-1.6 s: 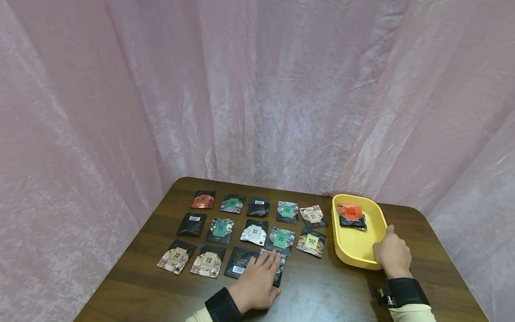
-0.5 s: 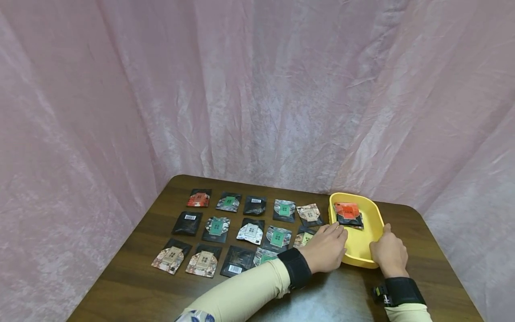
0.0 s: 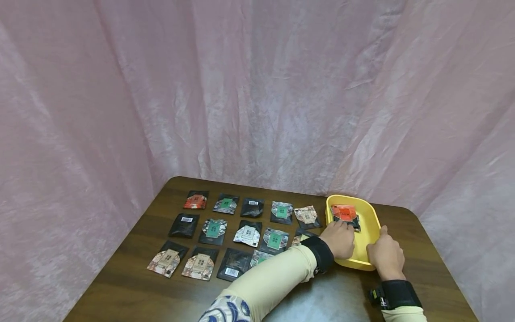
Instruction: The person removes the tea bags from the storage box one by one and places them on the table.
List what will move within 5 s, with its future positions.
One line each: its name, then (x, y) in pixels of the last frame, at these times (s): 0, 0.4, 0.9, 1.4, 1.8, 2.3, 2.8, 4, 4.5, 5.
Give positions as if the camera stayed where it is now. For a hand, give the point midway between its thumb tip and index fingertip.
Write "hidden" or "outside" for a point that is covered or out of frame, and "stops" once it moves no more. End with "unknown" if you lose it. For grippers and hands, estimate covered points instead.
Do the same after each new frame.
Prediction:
red-orange and black tea bag: (345, 215) (347, 214) (347, 215) (347, 216) (349, 220) (349, 220) (355, 217) (307, 274) (301, 274) (301, 272)
left hand: (349, 235) (347, 225) (347, 223) (347, 222) (347, 224) (347, 225) (350, 218) (301, 272) (294, 285) (302, 288)

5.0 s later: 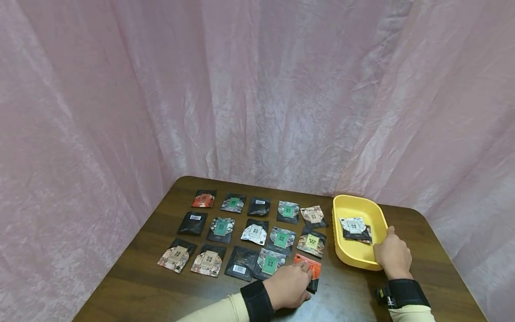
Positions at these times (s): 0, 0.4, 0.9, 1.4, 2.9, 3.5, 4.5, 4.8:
white and black tea bag: (354, 229) (354, 229) (354, 229) (354, 229) (358, 225) (358, 228) (362, 228) (366, 222)
left hand: (308, 286) (308, 287) (312, 284) (342, 257) (355, 234) (353, 239) (356, 230) (358, 226)

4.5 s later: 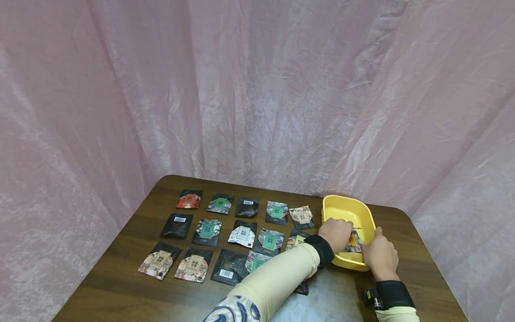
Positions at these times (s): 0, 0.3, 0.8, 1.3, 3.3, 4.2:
white and black tea bag: (352, 230) (355, 224) (325, 228) (249, 249) hidden (127, 306)
left hand: (345, 231) (347, 227) (318, 228) (246, 249) unknown

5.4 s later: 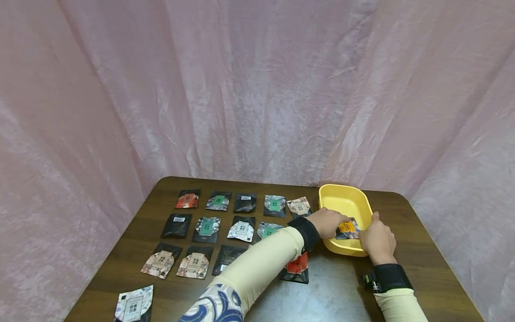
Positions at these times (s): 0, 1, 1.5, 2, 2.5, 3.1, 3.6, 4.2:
dark tea bag with amber label: (345, 229) (349, 231) (350, 232) (350, 228) (351, 226) (352, 221) (342, 204) (258, 226)
left hand: (339, 227) (346, 236) (344, 234) (341, 229) (341, 227) (340, 223) (334, 209) (255, 231)

